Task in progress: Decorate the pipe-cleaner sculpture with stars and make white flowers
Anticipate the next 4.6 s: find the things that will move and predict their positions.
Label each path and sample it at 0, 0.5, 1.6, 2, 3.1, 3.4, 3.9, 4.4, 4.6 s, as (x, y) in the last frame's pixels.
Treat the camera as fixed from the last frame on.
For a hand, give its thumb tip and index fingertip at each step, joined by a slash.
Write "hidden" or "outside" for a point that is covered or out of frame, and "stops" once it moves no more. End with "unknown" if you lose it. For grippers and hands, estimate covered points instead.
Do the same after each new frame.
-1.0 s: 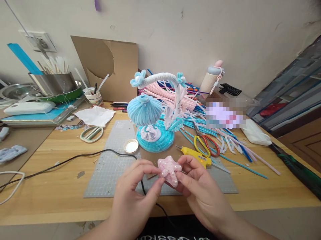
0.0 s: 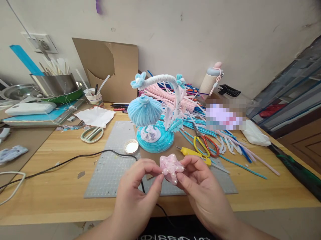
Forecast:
pink pipe-cleaner star with pearls: (171, 167) (171, 167) (170, 168) (167, 170) (158, 147) stops
yellow hot glue gun: (196, 155) (196, 155) (196, 155) (196, 155) (196, 155) (196, 155) (200, 163) stops
small round white lid: (131, 147) (131, 147) (131, 147) (131, 147) (131, 147) (131, 147) (130, 145) (119, 117) (120, 114)
left hand: (159, 175)/(162, 175) (160, 174)/(163, 176) (165, 171)/(169, 169) (165, 175)/(168, 174) (158, 151)/(159, 149) (158, 161)/(160, 155) (133, 147)/(129, 139) (123, 119)/(117, 114) (125, 116)/(120, 111)
right hand: (178, 172)/(181, 165) (179, 170)/(183, 166) (180, 167)/(181, 161) (183, 169)/(180, 161) (204, 180)/(198, 164) (213, 174)/(206, 172) (198, 181)/(189, 170) (196, 179)/(190, 169) (196, 179)/(190, 169)

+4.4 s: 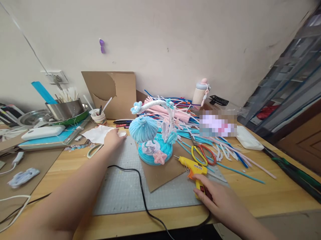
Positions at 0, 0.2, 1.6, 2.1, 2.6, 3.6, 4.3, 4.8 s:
blue pipe-cleaner lamp sculpture: (152, 135) (152, 135) (152, 135) (152, 135) (152, 135) (153, 138) (157, 141) (157, 141)
yellow hot glue gun: (197, 171) (196, 171) (130, 213) (143, 201) (158, 188) (193, 148) (204, 153) (205, 144)
left hand: (125, 135)/(120, 130) (127, 132)/(122, 128) outside unknown
right hand: (196, 188)/(190, 179) (196, 188)/(191, 179) (228, 188)/(227, 188) (171, 186)/(170, 190) (160, 198)/(146, 197) (192, 163)/(187, 153) (202, 170)/(198, 160) (200, 158)/(199, 148)

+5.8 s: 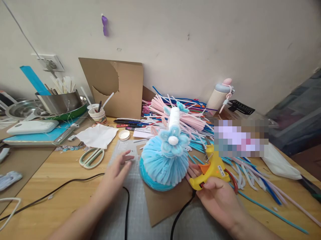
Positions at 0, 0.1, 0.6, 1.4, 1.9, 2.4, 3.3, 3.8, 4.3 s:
pale blue pipe-cleaner star with pearls: (157, 183) (157, 183) (157, 183) (157, 183) (173, 187) (165, 199) (140, 238) outside outside
yellow hot glue gun: (213, 169) (212, 170) (210, 168) (229, 171) (225, 170) (219, 174) (181, 213) (174, 221) (174, 221)
left hand: (130, 162)/(131, 153) (136, 175)/(137, 156) (133, 181)/(138, 159) (143, 175)/(139, 157) (175, 182)/(168, 162) (166, 198)/(161, 179) (143, 224)/(156, 207) (148, 226)/(157, 206) outside
right hand: (204, 183)/(199, 166) (205, 186)/(198, 168) (203, 184)/(194, 165) (212, 182)/(211, 169) (210, 180)/(209, 169) (207, 187)/(208, 175) (194, 238)/outside outside outside

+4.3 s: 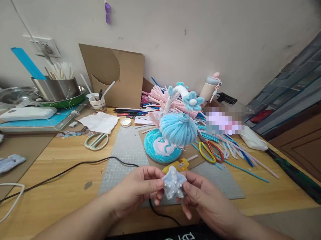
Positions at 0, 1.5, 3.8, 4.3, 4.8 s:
pale blue pipe-cleaner star with pearls: (174, 183) (172, 195) (161, 170) (158, 164) (149, 153)
left hand: (165, 181)/(165, 182) (165, 188)/(174, 193) (157, 162)/(156, 167) (153, 158)/(155, 162) (143, 153)/(146, 153)
right hand: (181, 185)/(172, 184) (181, 189)/(173, 195) unknown

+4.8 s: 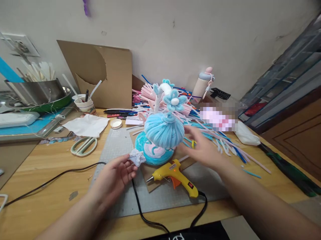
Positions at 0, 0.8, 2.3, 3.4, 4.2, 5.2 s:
pink pipe-cleaner star with pearls: hidden (178, 167) (153, 227) (153, 191) (153, 193) (153, 189)
pale blue pipe-cleaner star with pearls: (137, 157) (150, 151) stops
left hand: (131, 158)/(133, 159) (147, 148)/(145, 150) (160, 212)/(167, 203) (155, 193)/(153, 195) (157, 195)/(155, 197) (155, 187)/(157, 191)

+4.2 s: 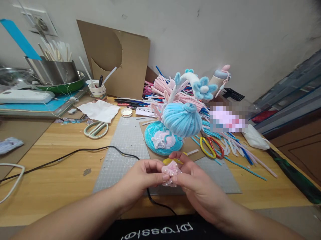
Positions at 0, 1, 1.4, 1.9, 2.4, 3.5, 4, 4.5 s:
pink pipe-cleaner star with pearls: (171, 173) (171, 170) (174, 170) (173, 175) (183, 172) (178, 137) (178, 137) hidden
pale blue pipe-cleaner star with pearls: (160, 139) (160, 139) (160, 139) (160, 139) (160, 139) (160, 139) (160, 139) (169, 136)
blue pipe-cleaner lamp sculpture: (175, 123) (175, 123) (175, 123) (175, 123) (175, 123) (173, 123) (171, 117) (174, 116)
left hand: (172, 177)/(168, 179) (169, 170)/(169, 174) (170, 173)/(172, 173) (169, 182)/(173, 177) (171, 182)/(174, 173) (150, 142)/(151, 127) (152, 148)/(150, 132) (171, 145)/(165, 135)
right hand: (170, 177)/(170, 156) (180, 172)/(174, 154) (177, 174)/(177, 155) (173, 182)/(176, 157) (186, 175)/(184, 157) (195, 131)/(190, 121) (189, 128)/(186, 123) (186, 176)/(184, 168)

